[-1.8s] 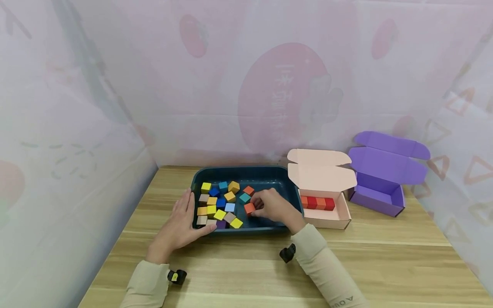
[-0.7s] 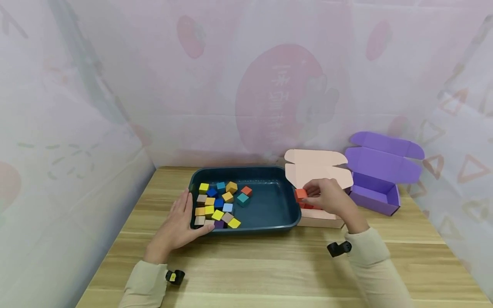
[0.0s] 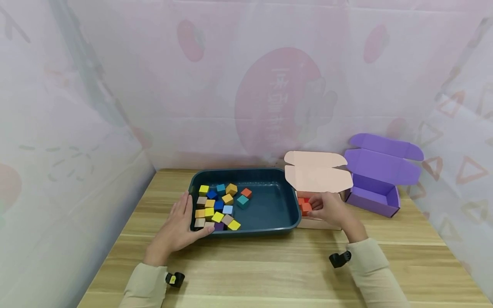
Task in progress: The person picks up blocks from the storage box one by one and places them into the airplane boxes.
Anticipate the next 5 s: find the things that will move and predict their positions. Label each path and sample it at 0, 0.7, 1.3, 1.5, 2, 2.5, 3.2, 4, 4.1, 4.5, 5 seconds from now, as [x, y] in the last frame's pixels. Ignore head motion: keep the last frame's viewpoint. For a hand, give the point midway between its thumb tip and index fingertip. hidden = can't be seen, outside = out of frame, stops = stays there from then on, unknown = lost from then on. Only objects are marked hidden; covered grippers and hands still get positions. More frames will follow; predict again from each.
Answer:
right hand: [301, 210] [301, 214] [299, 212] [297, 211] [297, 203] [270, 200] [238, 215] [229, 224] [229, 225] [229, 224] [237, 220]

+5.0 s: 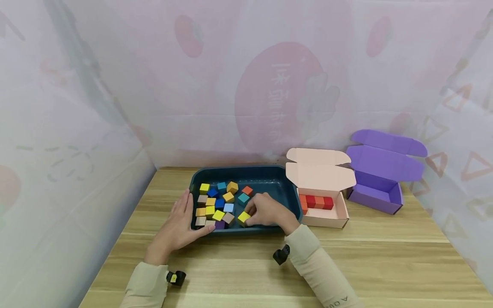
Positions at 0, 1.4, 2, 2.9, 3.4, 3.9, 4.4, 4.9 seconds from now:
yellow block: [243, 219] [299, 195] [315, 201] [312, 208] stops
right hand: [238, 218] [294, 196] [310, 200] [306, 212] [305, 212] [302, 201] [280, 193] [257, 197]

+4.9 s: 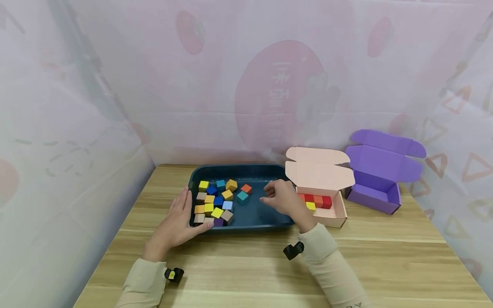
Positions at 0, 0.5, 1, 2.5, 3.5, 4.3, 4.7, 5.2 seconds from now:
teal block: [243, 197] [243, 197] [243, 196] [257, 194] [296, 196] [310, 209] stops
right hand: [255, 195] [243, 198] [238, 198] [253, 197] [291, 197] [305, 210] stops

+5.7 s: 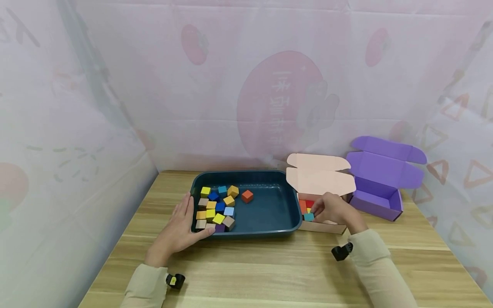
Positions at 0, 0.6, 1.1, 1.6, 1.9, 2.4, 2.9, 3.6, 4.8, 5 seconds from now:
plain wooden block: [229, 223] [229, 223] [229, 223] [229, 223] [229, 223] [229, 223] [229, 223] [228, 221] [245, 217] [252, 217]
right hand: [306, 218] [307, 219] [302, 219] [295, 206] [277, 203] [250, 213] [232, 220] [223, 225] [240, 219] [248, 218]

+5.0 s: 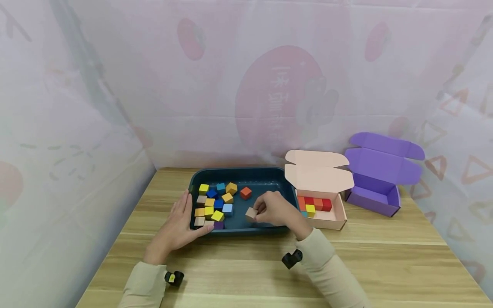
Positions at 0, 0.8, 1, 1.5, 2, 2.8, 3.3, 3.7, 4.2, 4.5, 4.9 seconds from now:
plain wooden block: [251, 214] [283, 206] [291, 205] [309, 204] [315, 209] [316, 215] [314, 216] stops
right hand: [246, 215] [280, 207] [288, 205] [304, 206] [311, 209] [313, 216] [314, 217] [311, 218] [300, 202] [285, 199] [259, 203]

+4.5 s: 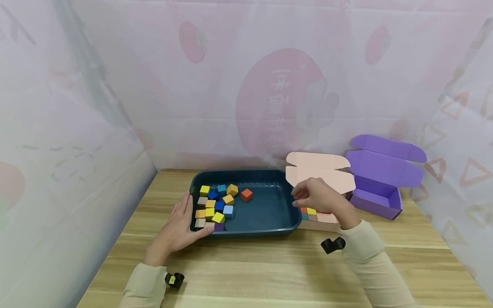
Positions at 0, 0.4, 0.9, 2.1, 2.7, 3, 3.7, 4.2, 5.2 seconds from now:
light blue block: [228, 210] [228, 210] [228, 210] [228, 210] [233, 209] [237, 207] [272, 205] [302, 202] [323, 210]
right hand: [286, 200] [260, 204] [242, 210] [223, 211] [229, 209] [233, 207] [267, 206] [296, 202] [317, 211]

